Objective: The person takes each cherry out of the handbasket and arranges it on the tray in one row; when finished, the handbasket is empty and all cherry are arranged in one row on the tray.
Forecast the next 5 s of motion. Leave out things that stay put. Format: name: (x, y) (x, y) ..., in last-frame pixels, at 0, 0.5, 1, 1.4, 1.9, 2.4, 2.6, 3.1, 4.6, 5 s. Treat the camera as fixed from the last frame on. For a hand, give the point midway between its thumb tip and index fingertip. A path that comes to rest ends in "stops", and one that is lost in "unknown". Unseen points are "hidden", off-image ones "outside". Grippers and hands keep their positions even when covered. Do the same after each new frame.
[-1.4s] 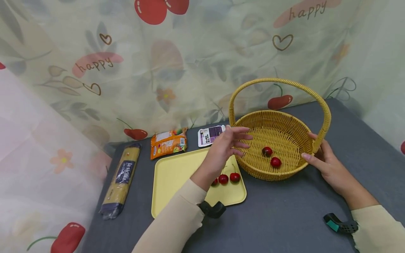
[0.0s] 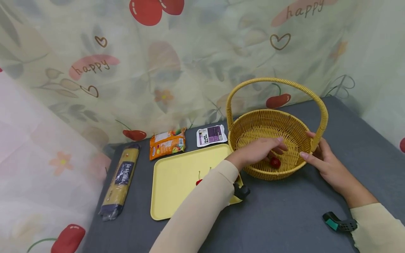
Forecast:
red cherry: (275, 163) (280, 167) (283, 159) (278, 145) (264, 142) (243, 149) (236, 153) (216, 162) (185, 181) (187, 184)
left hand: (282, 145) (280, 168) (284, 159) (281, 144) (268, 141) (245, 146) (237, 150) (218, 158) (188, 177) (191, 181)

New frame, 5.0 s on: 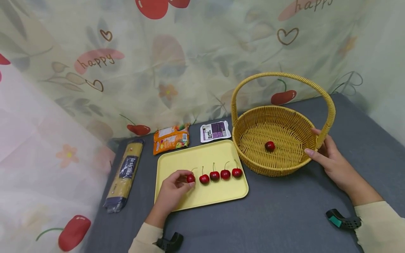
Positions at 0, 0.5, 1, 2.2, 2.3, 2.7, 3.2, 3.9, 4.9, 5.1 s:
left hand: (194, 176) (196, 178) (195, 175) (197, 147) (200, 145) (216, 135) (239, 124) (261, 115) (278, 136) (275, 145)

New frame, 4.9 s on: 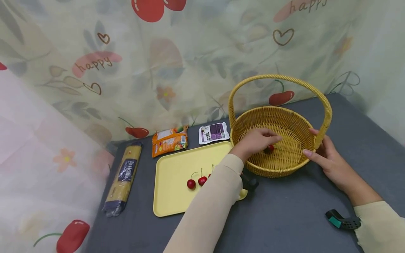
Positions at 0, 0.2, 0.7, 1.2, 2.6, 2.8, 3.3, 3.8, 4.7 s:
red cherry: (268, 148) (271, 147) (274, 138) (272, 131) (202, 152) (193, 156) (179, 171) (176, 181) hidden
left hand: (276, 137) (274, 145) (277, 138) (276, 132) (208, 149) (199, 153) (185, 166) (182, 176) unknown

